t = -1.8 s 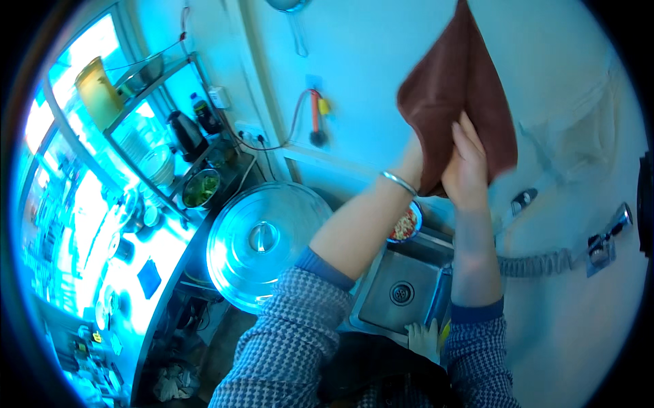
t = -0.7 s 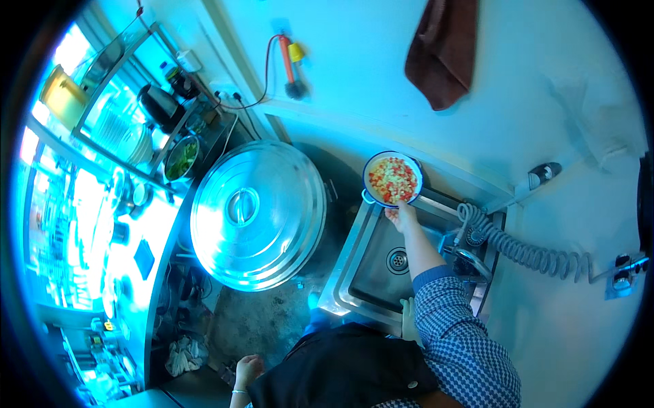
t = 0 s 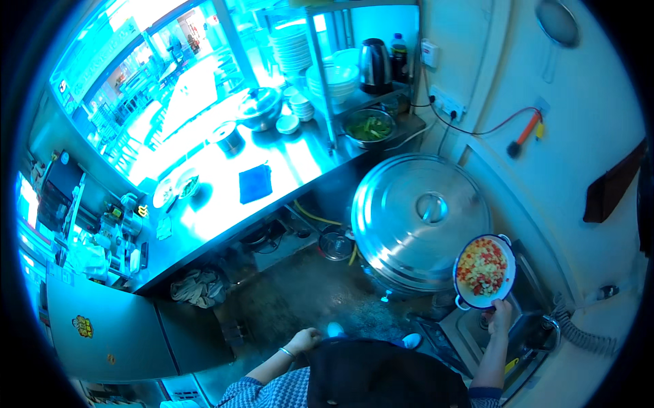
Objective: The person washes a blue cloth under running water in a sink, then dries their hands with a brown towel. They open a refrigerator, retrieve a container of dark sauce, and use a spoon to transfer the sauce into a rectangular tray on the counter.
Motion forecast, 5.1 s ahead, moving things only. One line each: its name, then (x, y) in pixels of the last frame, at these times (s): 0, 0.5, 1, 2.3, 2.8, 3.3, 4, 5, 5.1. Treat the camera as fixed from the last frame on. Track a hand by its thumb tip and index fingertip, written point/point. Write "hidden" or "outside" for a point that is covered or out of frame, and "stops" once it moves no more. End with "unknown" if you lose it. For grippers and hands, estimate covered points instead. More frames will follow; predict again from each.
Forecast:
enamel bowl of diced vegetables: (483, 270) (326, 198) (313, 155) (298, 147) stops
white bowl of chopped red chili: (166, 191) (166, 191) (166, 191) (166, 191) (167, 191) (176, 209) stops
white bowl of greens with serving spoon: (187, 184) (187, 184) (187, 184) (187, 184) (192, 183) (203, 191) stops
blue cloth: (255, 184) (255, 184) (255, 184) (255, 184) (255, 184) (255, 184) (271, 173) (265, 169) (265, 169)
left hand: (318, 336)/(319, 332) (253, 338)/(255, 336) (271, 336)/(272, 336) (172, 245)/(171, 240) (168, 210)/(168, 211) (173, 231)/(172, 229) (181, 309)/(180, 311) (116, 386)/(118, 384) (117, 386)/(118, 383)
right hand: (493, 300)/(490, 297) (347, 211)/(344, 213) (326, 168)/(325, 170) (210, 190)/(216, 191) (214, 195)/(218, 193) (227, 204)/(234, 204) (285, 186)/(290, 180) (177, 284)/(175, 284) (161, 295)/(159, 295)

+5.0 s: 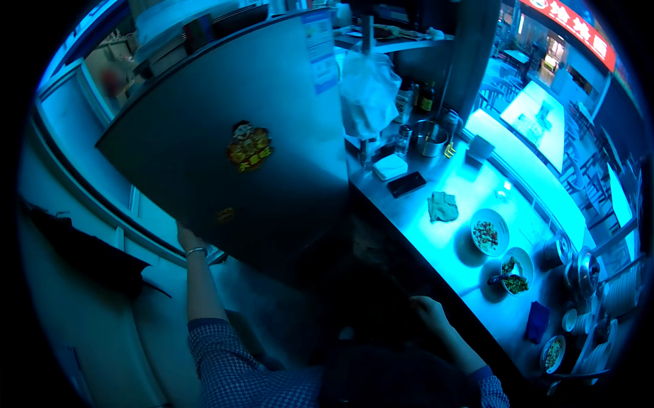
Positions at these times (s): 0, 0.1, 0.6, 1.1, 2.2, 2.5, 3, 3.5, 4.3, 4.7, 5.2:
white bowl of greens with serving spoon: (516, 271) (516, 271) (516, 271) (516, 271) (516, 271) (516, 271) (516, 271) (516, 277) (546, 282) stops
refrigerator door: (240, 163) (237, 166) (312, 184) (429, 138) (429, 141) (417, 169) (431, 201) (431, 201) (431, 201) (412, 159) (428, 130)
rectangular metal sauce tray: hidden hidden hidden (204, 156) (237, 199) (298, 291) (395, 340) (447, 302) (504, 279) stops
long metal spoon: hidden hidden hidden hidden (242, 210) (309, 318) (416, 363) (480, 314) (502, 295) (511, 288) (511, 288)
left hand: (178, 217)/(185, 213) (180, 222)/(186, 215) (252, 293)/(256, 289) (215, 185)/(221, 186) (231, 232)/(232, 233) (275, 328)/(272, 326) (370, 369)/(366, 365) (443, 326)/(439, 325) (419, 328)/(414, 320) (391, 324)/(400, 303) (232, 144)/(234, 144)
right hand: (416, 307)/(413, 299) (397, 297)/(392, 290) (358, 322)/(369, 276) (452, 273)/(458, 255) (458, 267)/(466, 254) (449, 268)/(461, 249) (501, 299)/(495, 297) (516, 297)/(513, 296) (513, 299)/(517, 281) (408, 304)/(436, 267) (454, 277)/(461, 269)

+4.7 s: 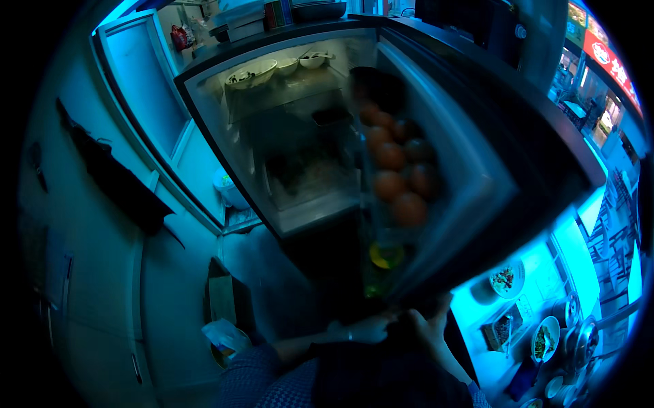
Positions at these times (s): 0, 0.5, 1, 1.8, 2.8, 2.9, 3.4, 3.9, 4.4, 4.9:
white bowl of chopped red chili: (506, 277) (506, 277) (506, 277) (506, 277) (506, 277) (506, 277) (506, 277) (506, 274) (511, 245) (511, 245)
refrigerator door: (450, 173) (471, 153) (485, 166) (480, 164) (480, 190) (453, 191) (299, 141) stops
round white tub of dark sauce: (304, 79) (304, 79) (310, 81) (264, 104) (275, 258) (282, 305) (384, 338) (470, 279) (494, 273) (504, 269)
clear plastic bag: hidden (303, 74) (310, 78) (269, 107) (278, 264) (285, 306) (389, 338) (470, 278) (494, 270) (508, 229)
left hand: (385, 330)/(400, 313) (289, 122)/(291, 123) (293, 88)/(298, 93) (264, 112)/(267, 116) (245, 276)/(252, 269) (253, 322)/(254, 315) (347, 349)/(351, 338) (446, 273)/(449, 268) (478, 258)/(484, 251) (496, 168)/(504, 174)
right hand: (408, 314)/(446, 285) (459, 302)/(468, 298) (462, 328)/(463, 325) (465, 307)/(471, 308) (427, 307)/(448, 295) (405, 320)/(423, 302) (461, 362)/(466, 351) (508, 289)/(503, 291) (514, 281)/(512, 285) (544, 291)/(545, 286)

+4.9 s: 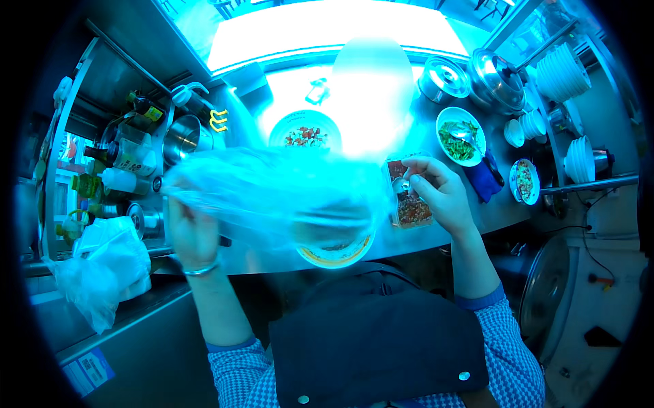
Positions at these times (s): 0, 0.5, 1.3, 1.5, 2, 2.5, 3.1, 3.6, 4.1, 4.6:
long metal spoon: (407, 188) (416, 196) (431, 198) (432, 201) (364, 203) (368, 224) (397, 210) (413, 197) (425, 196) (350, 209)
round white tub of dark sauce: (335, 231) (335, 231) (375, 208) (386, 205) (386, 208) (383, 209) (383, 198) (377, 196) (377, 196) (381, 203)
clear plastic bag: (276, 196) (204, 208) (235, 223) stops
left hand: (169, 200)/(180, 187) (204, 272)/(204, 265) (334, 217)/(328, 210) (352, 218)/(340, 210) (354, 231)/(343, 219) (351, 230)/(339, 217) (346, 220)/(334, 210) (340, 218)/(327, 210) (342, 219)/(329, 210) (351, 227)/(339, 215)
right hand: (413, 182)/(405, 169) (444, 205)/(443, 190) (456, 221)/(456, 214) (462, 227)/(458, 219) (392, 224)/(390, 215) (392, 226)/(383, 224) (441, 219)/(429, 216) (440, 220)/(437, 206) (454, 220)/(447, 209) (382, 224)/(377, 215)

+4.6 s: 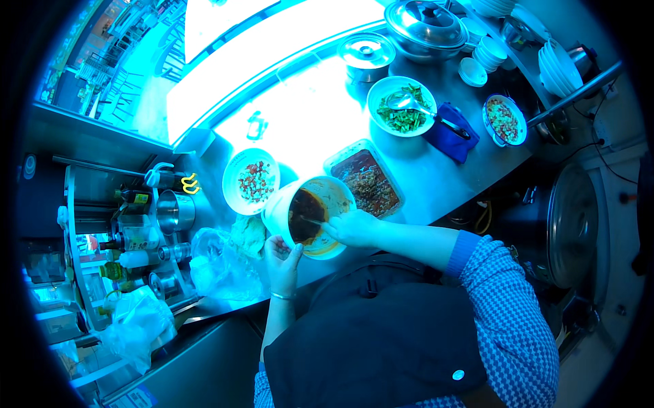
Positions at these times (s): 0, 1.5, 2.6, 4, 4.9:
long metal spoon: (315, 222) (390, 186) (361, 211) (336, 226) (388, 192)
right hand: (337, 231)/(329, 225) (416, 193)/(406, 190) (389, 229)/(375, 217) (347, 223)/(342, 223) (414, 213)/(405, 199)

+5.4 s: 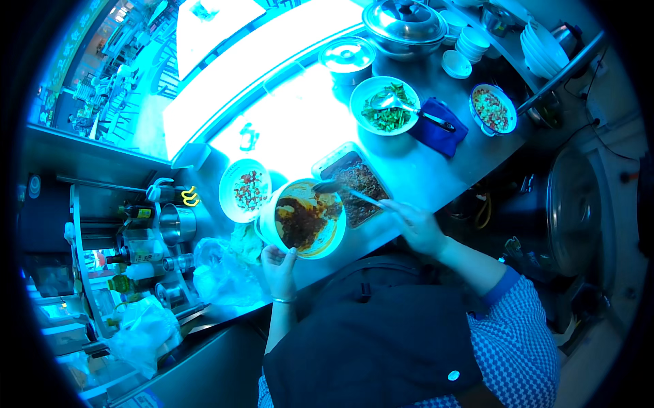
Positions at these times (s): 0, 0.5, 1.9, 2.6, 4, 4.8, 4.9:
long metal spoon: (356, 194) hidden hidden (325, 230) (324, 199) hidden hidden
right hand: (393, 218)/(383, 202) (299, 217)/(298, 220) (333, 222)/(329, 217) (345, 223)/(339, 226) (360, 215)/(349, 204) (314, 230)/(314, 222) (317, 231)/(319, 223)

